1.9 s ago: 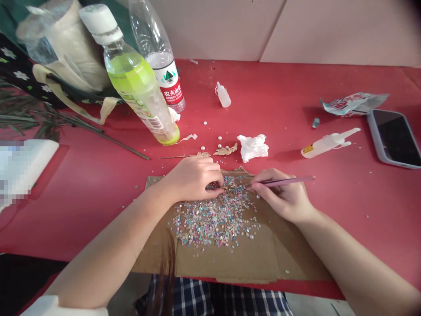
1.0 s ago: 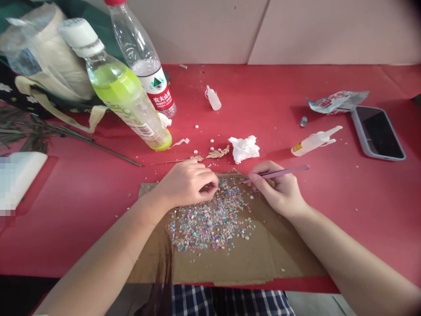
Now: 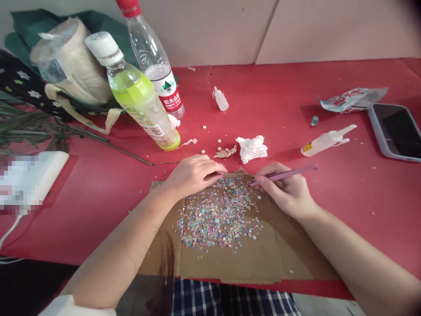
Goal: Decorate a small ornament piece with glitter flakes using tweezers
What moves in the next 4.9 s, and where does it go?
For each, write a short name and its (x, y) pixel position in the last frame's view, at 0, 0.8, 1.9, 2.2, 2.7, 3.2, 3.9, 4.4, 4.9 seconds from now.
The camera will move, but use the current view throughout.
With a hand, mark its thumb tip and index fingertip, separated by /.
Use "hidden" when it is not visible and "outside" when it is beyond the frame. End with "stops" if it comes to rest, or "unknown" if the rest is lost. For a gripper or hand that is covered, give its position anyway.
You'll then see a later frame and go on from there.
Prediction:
purple tweezers: (282, 176) (278, 175) (267, 202) (268, 202) (265, 203) (266, 205) (269, 204) (276, 193) (312, 168)
small gold ornament piece: (226, 176) (224, 185) stops
left hand: (222, 174)/(223, 174) (212, 170)/(215, 183) stops
right hand: (256, 178)/(256, 184) (254, 179)/(259, 186) (242, 207)/(250, 213) (246, 206)/(252, 213) (245, 206)/(250, 213) (244, 208)/(251, 215) (246, 209)/(253, 216) (253, 198)/(261, 206) (288, 162)/(274, 162)

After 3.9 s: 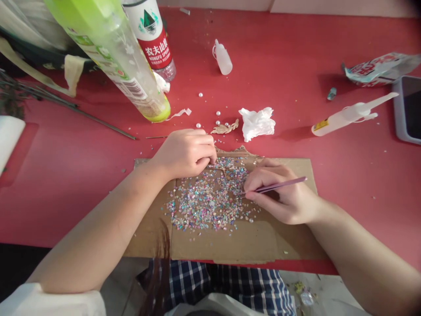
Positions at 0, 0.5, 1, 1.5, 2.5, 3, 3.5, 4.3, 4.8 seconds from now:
purple tweezers: (271, 187) (281, 175) (331, 147) (335, 207) (341, 205) (343, 204) (346, 204) stops
right hand: (244, 192)/(252, 200) (253, 181)/(261, 189) (303, 139)/(282, 139) (319, 197)/(300, 194) (325, 193)/(306, 188) (326, 193)/(305, 190) (325, 190)/(305, 192) (327, 190)/(306, 194) (332, 190)/(309, 191)

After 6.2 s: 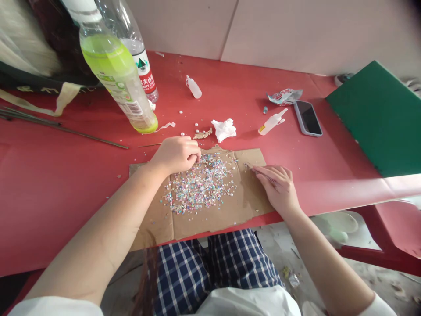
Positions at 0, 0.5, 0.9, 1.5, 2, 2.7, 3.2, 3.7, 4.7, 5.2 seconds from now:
purple tweezers: (271, 178) (267, 184) (261, 190) (263, 192) (257, 170) (244, 174) (242, 177) (244, 174) (241, 147) (242, 150)
right hand: (258, 173)/(252, 171) (257, 179)/(250, 179) (254, 184)/(247, 182) (253, 184)/(243, 179) (253, 170)/(245, 166) (238, 171)/(230, 168) (237, 173)/(229, 170) (238, 172)/(230, 165) (225, 152)/(223, 152) (222, 156)/(222, 154)

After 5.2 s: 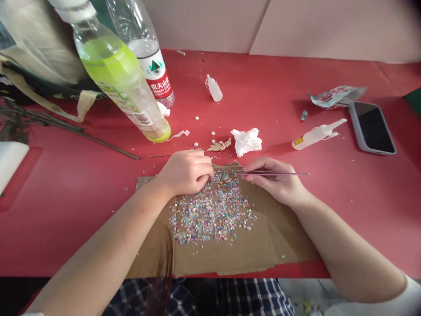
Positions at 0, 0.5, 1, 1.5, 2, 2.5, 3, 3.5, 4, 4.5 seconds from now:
purple tweezers: (271, 173) (270, 171) (262, 175) stops
right hand: (243, 177)/(243, 173) (246, 175)/(246, 186) (239, 178)/(235, 186) stops

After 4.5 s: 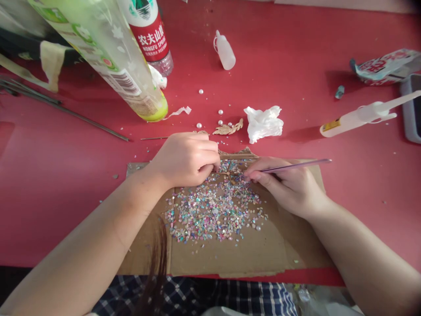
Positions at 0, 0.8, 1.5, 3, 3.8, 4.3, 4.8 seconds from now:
purple tweezers: (284, 167) (290, 165) (287, 172) (286, 168) (300, 156) (302, 151) (287, 171)
left hand: (210, 156)/(213, 170) (209, 156)/(213, 170) (209, 156)/(213, 170) (210, 156)/(213, 170) (209, 156)/(213, 170) (215, 162)/(218, 167) (222, 168)/(219, 168)
right hand: (248, 171)/(243, 179) (253, 171)/(249, 180) (250, 175)/(246, 181) (249, 172)/(245, 178) (263, 160)/(257, 171) (263, 154)/(259, 166) (253, 177)/(249, 183)

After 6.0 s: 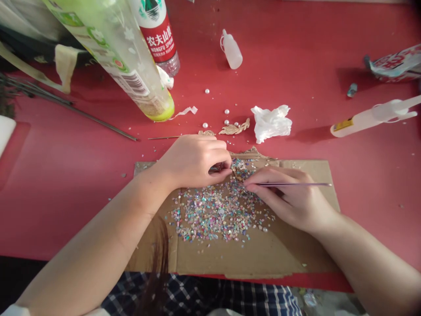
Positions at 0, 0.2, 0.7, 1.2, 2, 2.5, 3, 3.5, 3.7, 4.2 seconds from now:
purple tweezers: (284, 184) (285, 185) (289, 186) (278, 194) (275, 188) (315, 176) (307, 177) stops
right hand: (248, 183)/(246, 189) (249, 185)/(247, 191) (251, 183)/(249, 190) (240, 190)/(237, 196) (238, 187)/(234, 194) (266, 176)/(262, 180) (259, 175)/(257, 180) stops

